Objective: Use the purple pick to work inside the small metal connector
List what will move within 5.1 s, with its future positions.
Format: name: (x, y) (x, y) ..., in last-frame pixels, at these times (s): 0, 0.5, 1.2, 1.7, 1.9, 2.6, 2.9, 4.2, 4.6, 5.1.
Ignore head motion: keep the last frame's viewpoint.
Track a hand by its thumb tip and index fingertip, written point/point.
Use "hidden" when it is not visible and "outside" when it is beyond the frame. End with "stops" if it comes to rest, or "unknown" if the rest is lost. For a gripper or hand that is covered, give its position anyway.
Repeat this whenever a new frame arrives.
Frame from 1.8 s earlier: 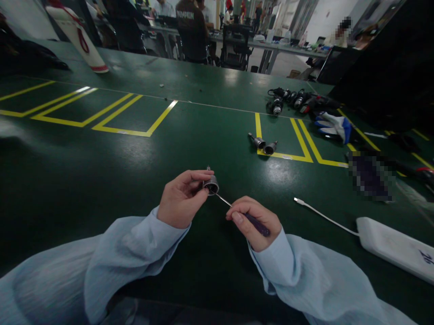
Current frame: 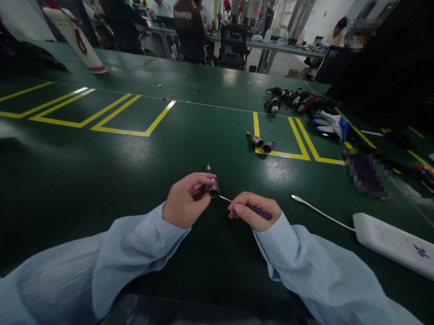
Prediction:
purple-handled pick: (245, 207) (240, 198) (240, 196) (240, 199) (241, 199) (242, 217) (246, 200) (240, 214) (237, 201) (224, 171)
small metal connector: (212, 185) (212, 183) (212, 183) (212, 184) (213, 185) (214, 187) (212, 183) (198, 165) (182, 138) (186, 133)
left hand: (213, 195)/(216, 187) (216, 189)/(213, 179) (215, 187)/(212, 176) (216, 189)/(213, 180) (214, 191)/(213, 182) (216, 193)/(216, 184) (216, 186)/(213, 176) (200, 164)/(201, 160) (184, 137)/(181, 136) (188, 131)/(185, 129)
right hand: (234, 205)/(229, 210) (241, 195)/(237, 197) (245, 194)/(240, 194) (243, 198)/(238, 199) (244, 198)/(238, 200) (233, 214)/(225, 220) (239, 200)/(234, 202) (233, 216)/(224, 217) (229, 201)/(224, 203) (221, 167)/(221, 169)

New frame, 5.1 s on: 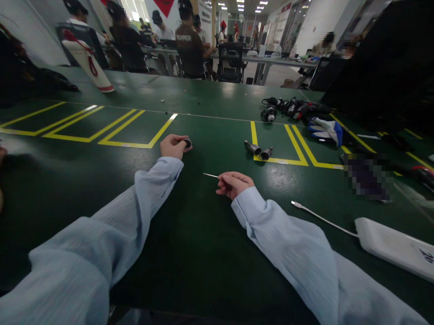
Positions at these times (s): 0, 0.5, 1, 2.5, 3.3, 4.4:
purple-handled pick: (222, 179) (214, 150) stops
small metal connector: (186, 144) (195, 144) (204, 145) (199, 147) (201, 150) (198, 147)
left hand: (188, 142)/(185, 140) (197, 139)/(199, 137) (208, 153)/(209, 141) (210, 154)/(204, 150) (211, 155)/(206, 152) (210, 152)/(204, 148)
right hand: (220, 175)/(220, 177) (213, 147)/(214, 149) (215, 145)/(216, 147) (220, 141)/(217, 150) stops

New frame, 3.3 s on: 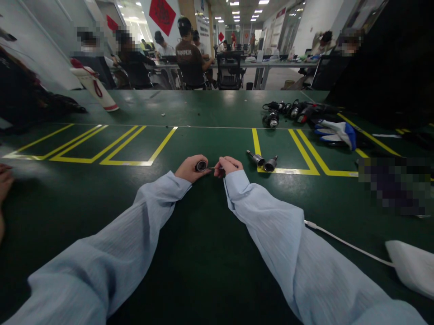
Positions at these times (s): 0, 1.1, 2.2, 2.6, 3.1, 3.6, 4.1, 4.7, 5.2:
small metal connector: (201, 166) (198, 163) (197, 162) (196, 161) (191, 158) (193, 161) (198, 166) (195, 164) (195, 163)
left hand: (211, 171)/(206, 168) (210, 168)/(204, 164) (208, 165)/(202, 162) (205, 165)/(201, 162) (205, 161)/(198, 159) (205, 164)/(200, 162) (207, 167)/(202, 167) stops

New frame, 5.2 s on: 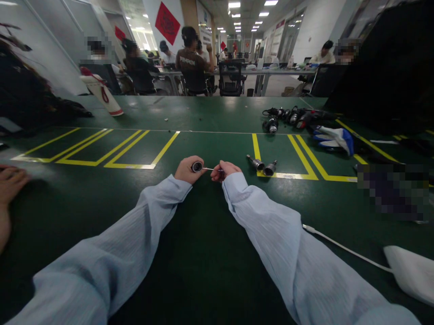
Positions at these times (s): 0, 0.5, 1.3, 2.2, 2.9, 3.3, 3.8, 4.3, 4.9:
right hand: (218, 162)/(216, 169) (217, 161)/(215, 168) (217, 160)/(215, 169) (216, 160)/(214, 170) (214, 160)/(212, 169) (211, 162)/(210, 170) (207, 166)/(206, 173) (207, 166)/(206, 175) (201, 173)/(200, 178)

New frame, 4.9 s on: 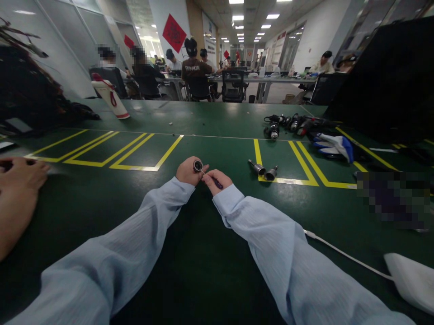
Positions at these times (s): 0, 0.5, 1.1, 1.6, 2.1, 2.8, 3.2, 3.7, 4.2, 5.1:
purple-handled pick: (213, 179) (214, 177) (212, 179) (221, 172) (224, 174) (211, 190) (217, 191) (223, 183) (223, 182) (220, 177)
small metal connector: (197, 165) (198, 166) (196, 165) (204, 170) (203, 173) (193, 167) (190, 179) (189, 212) (192, 208) hidden
left hand: (207, 166)/(200, 167) (206, 166)/(201, 167) (205, 164)/(198, 166) (208, 172)/(209, 171) (202, 171)/(208, 174) (195, 164)/(199, 166) (202, 170)/(203, 176) (211, 182)/(214, 193) (212, 180)/(213, 192) (213, 176)/(219, 179)
right hand: (204, 176)/(203, 181) (207, 174)/(206, 181) (202, 180)/(203, 184) (224, 163)/(222, 172) (231, 162)/(230, 172) (206, 202)/(206, 199) (217, 201)/(212, 202) (219, 190)/(215, 194) (218, 187)/(214, 191) (218, 192)/(212, 187)

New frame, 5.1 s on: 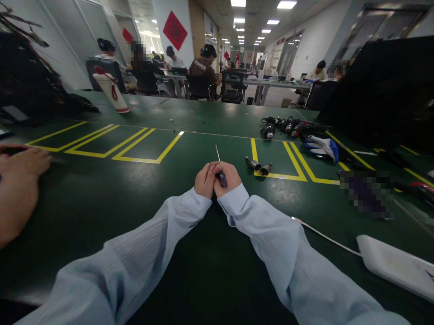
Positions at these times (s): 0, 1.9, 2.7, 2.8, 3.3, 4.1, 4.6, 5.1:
purple-handled pick: (220, 168) hidden (269, 172) (267, 175) (242, 201) (246, 198) (255, 196) (261, 212)
small metal connector: (266, 169) (266, 169) (262, 180) (260, 184) (228, 210) (230, 205) (227, 200) (212, 187)
left hand: (214, 167)/(219, 171) (210, 163)/(213, 164) (219, 174)/(220, 174) (223, 183)/(225, 182) (229, 220)/(233, 207) (225, 214)/(225, 215) (221, 211)/(224, 213) (211, 188)/(201, 187)

